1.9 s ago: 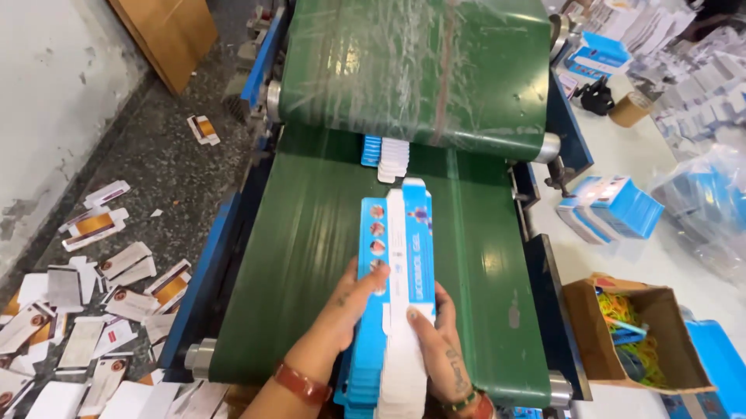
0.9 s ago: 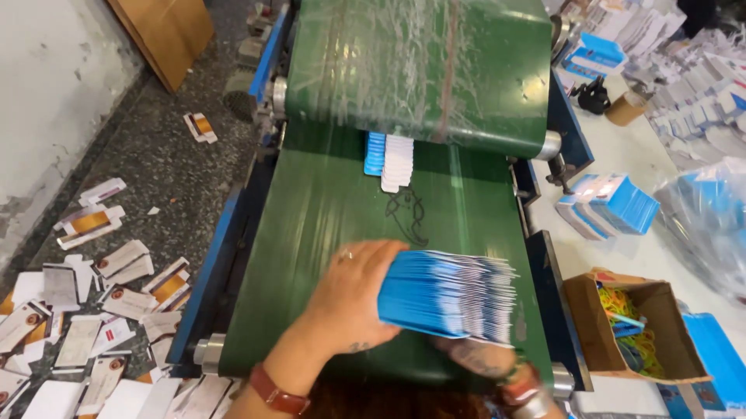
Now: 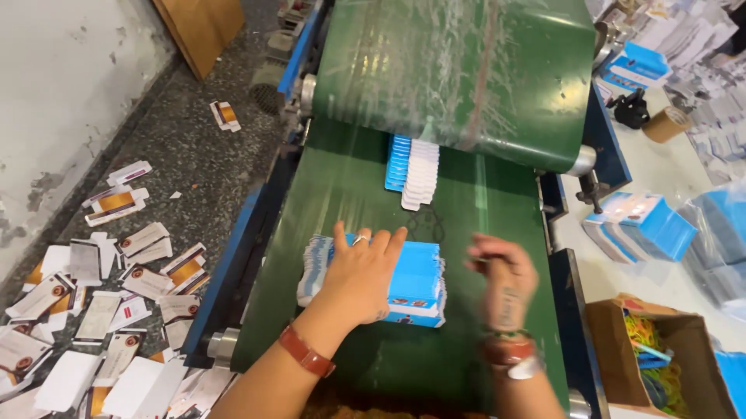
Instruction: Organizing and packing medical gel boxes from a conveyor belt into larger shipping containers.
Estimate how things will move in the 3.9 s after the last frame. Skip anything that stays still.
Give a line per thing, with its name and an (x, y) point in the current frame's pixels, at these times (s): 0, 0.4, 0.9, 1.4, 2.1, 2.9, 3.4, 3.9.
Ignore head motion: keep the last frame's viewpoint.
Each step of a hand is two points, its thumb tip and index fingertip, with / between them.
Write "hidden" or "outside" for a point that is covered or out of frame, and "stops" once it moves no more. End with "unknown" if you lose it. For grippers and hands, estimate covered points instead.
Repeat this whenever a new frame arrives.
stack of blue and white gel cartons: (379, 279) (383, 271) (387, 276) (383, 281) (383, 289) (401, 307) (400, 304) (395, 313)
thin rubber band: hidden hidden (385, 270) (368, 233) hidden hidden hidden hidden
left hand: (379, 306)/(399, 228) (423, 295)/(425, 210) (349, 300)/(347, 307) (322, 260)/(335, 210) (320, 290)/(329, 261) (395, 335)/(405, 258) (397, 337)/(403, 260) (340, 363)/(314, 253)
right hand: (489, 257)/(487, 245) (415, 298)/(423, 235) (411, 309)/(408, 237) (413, 319)/(406, 241) (413, 328)/(409, 246) (488, 335)/(469, 276) (508, 276)/(488, 217) (472, 344)/(485, 254)

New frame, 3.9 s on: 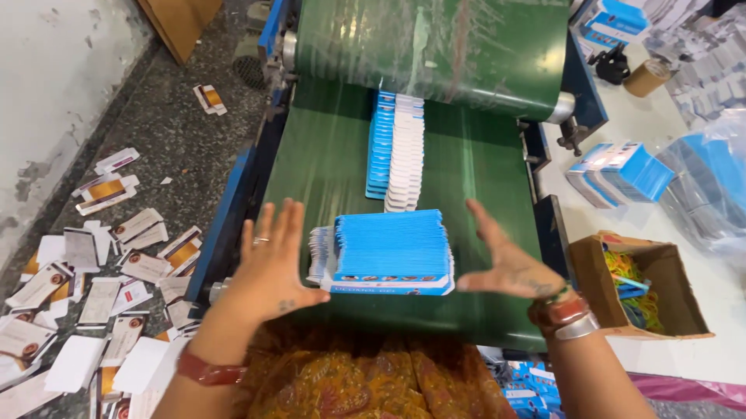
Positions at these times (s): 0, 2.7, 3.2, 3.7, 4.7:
right hand: (458, 274)/(469, 194) (613, 297)/(616, 291) (618, 285)/(624, 283) (629, 283)/(628, 280) (444, 301)/(431, 279)

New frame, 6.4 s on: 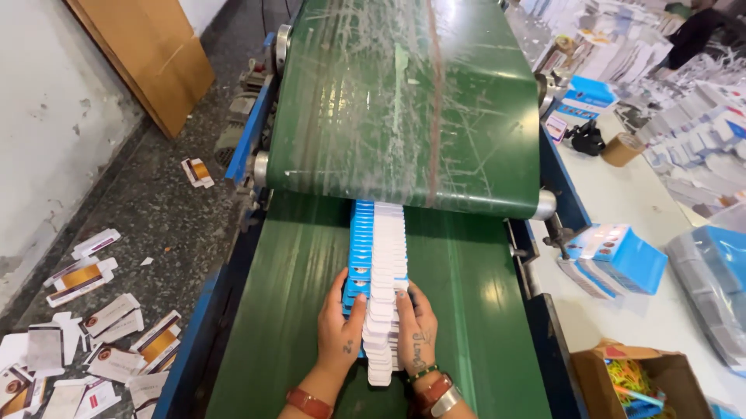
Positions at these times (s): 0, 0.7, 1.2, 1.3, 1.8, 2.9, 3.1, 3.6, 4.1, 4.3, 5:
stack of blue and white gel cartons: (379, 291) (369, 325) (375, 327) (376, 328) (373, 337) (360, 327) (364, 306) (373, 308) (372, 319) (373, 322) (373, 267)
left hand: (362, 295)/(347, 270) (359, 310)/(341, 283) (359, 321)/(344, 293) (359, 322)/(345, 293) (356, 329)/(343, 301) (344, 289)/(345, 278) (351, 287)/(341, 269) (351, 297)/(342, 278) (352, 302)/(341, 282) (353, 304)/(343, 284) (359, 210)/(368, 217)
right hand: (402, 293)/(398, 279) (400, 306)/(394, 293) (401, 315)/(398, 301) (401, 317)/(398, 302) (400, 324)/(395, 308) (403, 306)/(371, 303) (403, 286)/(392, 280) (403, 297)/(394, 287) (404, 301)/(394, 291) (406, 303)/(397, 293) (405, 212)/(381, 222)

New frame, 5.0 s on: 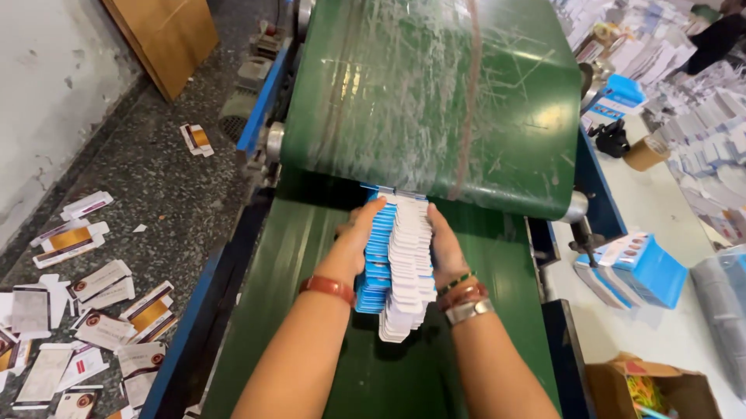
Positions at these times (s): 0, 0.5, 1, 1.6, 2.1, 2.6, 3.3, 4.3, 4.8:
stack of blue and white gel cartons: (396, 268) (392, 273) (393, 359) outside (441, 387) (379, 367) (360, 341) (355, 355) (349, 369)
left hand: (379, 198)/(386, 205) (391, 208)/(372, 212) (364, 349)/(367, 325) (350, 369)/(392, 366) outside/(389, 344) (372, 404)/(398, 307) (372, 358)/(397, 275) (279, 356)/(293, 312) (279, 357)/(304, 313)
right hand: (429, 207)/(401, 214) (417, 218)/(404, 225) (416, 389)/(418, 349) outside outside/(419, 383) (541, 362)/(539, 316) (406, 378)/(416, 313) (376, 400)/(376, 317) (377, 405)/(381, 317)

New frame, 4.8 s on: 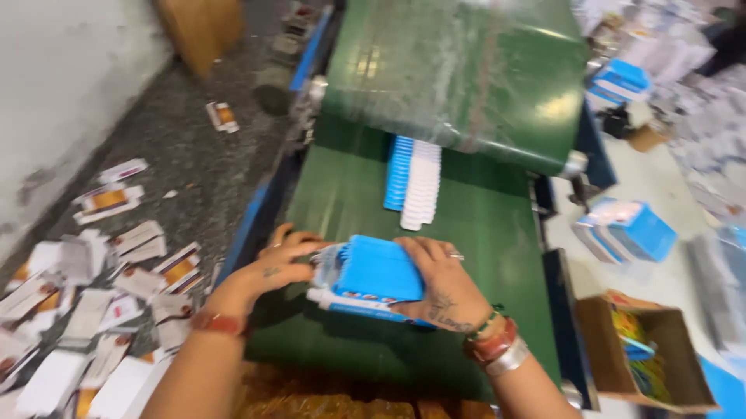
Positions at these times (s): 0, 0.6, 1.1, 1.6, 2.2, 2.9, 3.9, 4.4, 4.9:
stack of blue and white gel cartons: (373, 279) (396, 285) (409, 288) (410, 285) (413, 279) (406, 283) (481, 362) outside (719, 398)
left hand: (310, 279)/(331, 248) (364, 303)/(376, 235) (394, 325)/(410, 246) (399, 312)/(409, 238) (399, 305)/(402, 223) (349, 331)/(331, 242) (421, 380)/(405, 272) (371, 333)/(374, 292) (328, 302)/(327, 280)
right hand: (396, 310)/(401, 237) (391, 322)/(397, 247) (423, 334)/(457, 249) (430, 320)/(460, 245) (471, 229)/(465, 214) (409, 329)/(443, 246) (479, 407)/(482, 323) outside (691, 412)/outside

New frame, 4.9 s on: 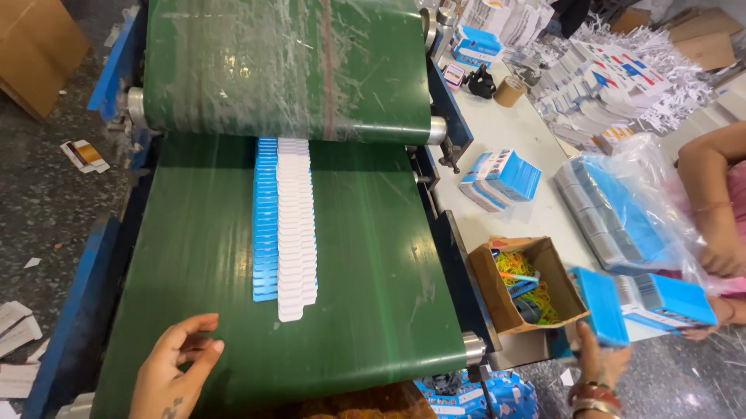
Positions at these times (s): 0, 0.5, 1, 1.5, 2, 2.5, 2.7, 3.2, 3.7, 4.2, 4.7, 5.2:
stack of blue and white gel cartons: (594, 312) (590, 288) stops
stack of blue and white gel cartons: (284, 226) (284, 226) (284, 226) (284, 226) (284, 226) (284, 226) (285, 241) (275, 203) (273, 216) (267, 237) (259, 240) (258, 237)
left hand: (218, 346)/(213, 321) (220, 321)/(220, 307) (226, 335)/(224, 318) (293, 391)/(287, 385) (262, 372)/(256, 351) (235, 338)/(237, 314) (256, 285)/(263, 271) (281, 255)/(257, 229) (280, 263)/(258, 237) (282, 272)/(257, 246) (282, 279)/(256, 252) (263, 248)/(257, 240)
right hand: (585, 328)/(620, 333) (497, 284)/(499, 278) (481, 258)/(486, 255) (307, 389)/(307, 385) (370, 409)/(354, 416) (338, 325)/(342, 301) (322, 288)/(310, 273) (303, 243)/(312, 230) (306, 251)/(310, 235) (306, 260)/(308, 245) (306, 266)/(306, 251) (310, 251)/(305, 239)

